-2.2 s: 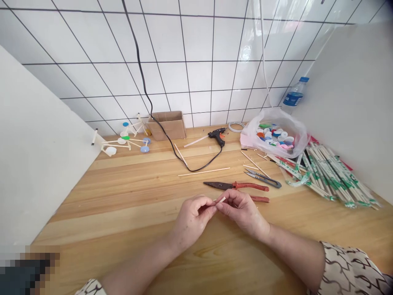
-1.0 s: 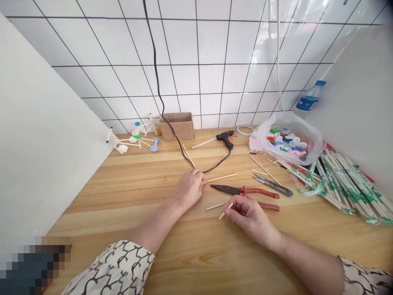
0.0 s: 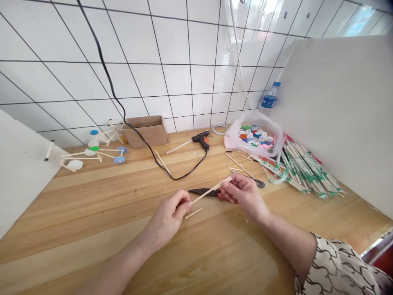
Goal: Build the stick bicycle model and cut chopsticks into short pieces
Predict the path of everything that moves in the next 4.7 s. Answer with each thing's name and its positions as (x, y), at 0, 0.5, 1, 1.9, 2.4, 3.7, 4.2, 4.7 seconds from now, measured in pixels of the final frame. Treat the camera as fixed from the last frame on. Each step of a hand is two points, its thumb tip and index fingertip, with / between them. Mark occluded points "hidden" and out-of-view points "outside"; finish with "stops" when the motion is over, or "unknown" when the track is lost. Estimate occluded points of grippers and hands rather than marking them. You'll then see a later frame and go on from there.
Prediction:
long wooden chopstick: (208, 192) (206, 194) (208, 198) (203, 214) (202, 216) (206, 181) (214, 186) (210, 190)
short wooden stick piece: (221, 184) (220, 189) (219, 192) (210, 212) (209, 214) (208, 214) (210, 210) (208, 215)
left hand: (190, 202)/(186, 211) (188, 204)/(184, 213) (191, 207)/(190, 212) (203, 217)/(202, 231) (201, 218)/(201, 232) (200, 221)/(208, 216) (210, 224)/(214, 229) (209, 227)/(212, 237)
right hand: (223, 182)/(225, 188) (221, 187)/(222, 191) (219, 190)/(222, 195) (205, 218)/(211, 219) (206, 217)/(210, 221) (205, 219)/(209, 223) (208, 211)/(213, 216) (206, 217)/(211, 222)

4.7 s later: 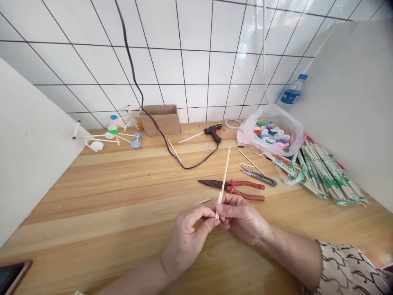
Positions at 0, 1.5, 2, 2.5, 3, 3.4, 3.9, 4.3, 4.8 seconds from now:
long wooden chopstick: (223, 181) (231, 179) (232, 182) (231, 184) (232, 183) (235, 179) stops
left hand: (218, 217)/(221, 226) (217, 217)/(213, 228) (215, 214)/(219, 220) (215, 213)/(217, 220) (217, 216)/(218, 221) (217, 216)/(218, 221) (217, 213)/(215, 216) (217, 212)/(213, 220) (215, 214)/(212, 221)
right hand: (217, 207)/(221, 212) (218, 202)/(220, 206) (221, 197)/(223, 201) (220, 197)/(223, 200) (221, 197)/(223, 200) (220, 198)/(223, 202) (213, 208)/(214, 212) (212, 210)/(213, 213) (214, 207)/(217, 210)

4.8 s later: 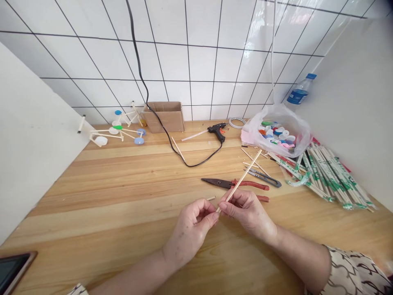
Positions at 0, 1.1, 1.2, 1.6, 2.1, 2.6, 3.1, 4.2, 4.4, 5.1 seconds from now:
long wooden chopstick: (240, 181) (250, 199) (252, 201) (249, 197) (236, 196) (233, 185) (233, 184) (234, 183) (235, 184) (207, 167)
short wooden stick piece: (220, 208) hidden hidden hidden hidden (216, 218) (216, 218) hidden hidden (196, 194)
left hand: (220, 214)/(216, 220) (219, 216)/(223, 217) (218, 217)/(223, 218) (215, 220)/(219, 222) (215, 218)/(220, 224) (221, 212)/(223, 222) (223, 216)/(224, 220) (221, 216)/(223, 219) (219, 215)/(221, 220) (201, 190)/(201, 197)
right hand: (219, 206)/(222, 209) (221, 220)/(219, 218) (222, 222)/(218, 220) (222, 220)/(219, 223) (218, 217)/(217, 222) (217, 209)/(219, 211) (217, 212)/(220, 215) (217, 210)/(219, 213) (215, 209)/(217, 212) (245, 194)/(242, 196)

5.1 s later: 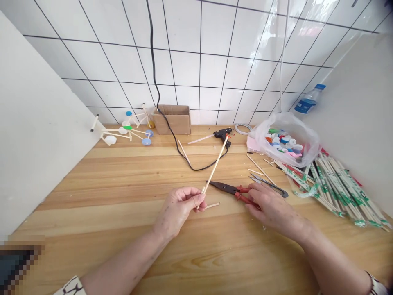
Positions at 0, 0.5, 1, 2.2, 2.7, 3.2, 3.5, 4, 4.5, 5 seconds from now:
long wooden chopstick: (213, 172) (195, 159) (203, 166) (218, 185) stops
short wooden stick piece: (201, 199) (186, 184) (190, 190) (203, 208) stops
red-handled pliers: (238, 192) (233, 194) (227, 204) stops
left hand: (207, 195)/(206, 203) (192, 182)/(190, 185) (197, 187)/(194, 195) (211, 205)/(209, 211) stops
right hand: (250, 202)/(247, 205) (244, 215)/(238, 214) (245, 225)/(230, 216) (243, 232)/(228, 214) (242, 229)/(228, 213) stops

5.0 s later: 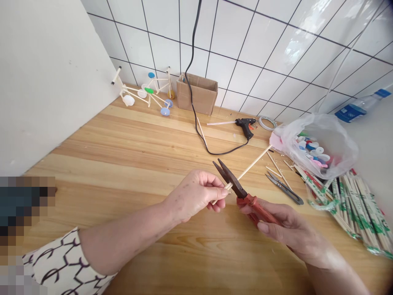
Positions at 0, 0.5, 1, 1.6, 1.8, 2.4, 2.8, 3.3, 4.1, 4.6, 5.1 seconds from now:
long wooden chopstick: (243, 175) (242, 175) (241, 177) (242, 178) (241, 179) (241, 179) (238, 182) (237, 183) (238, 184) (240, 177) (240, 178)
red-handled pliers: (244, 198) (243, 198) (243, 200) (242, 202) (242, 202) (242, 202) (241, 204) (240, 205) (242, 205) (247, 210) (250, 209)
right hand: (258, 225)/(243, 208) (256, 225)/(242, 210) (252, 223)/(243, 200) (250, 230)/(237, 211) unknown

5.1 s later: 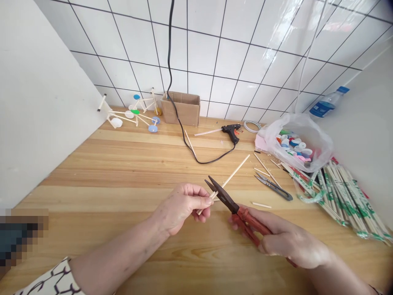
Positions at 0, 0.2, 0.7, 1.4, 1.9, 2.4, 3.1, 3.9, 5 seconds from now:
right hand: (266, 252)/(235, 224) (267, 251)/(236, 228) (263, 246)/(234, 223) (256, 249)/(229, 217) (252, 248)/(225, 210) (250, 248)/(223, 210) (248, 246)/(227, 219) (252, 248)/(228, 228) (247, 237)/(241, 230)

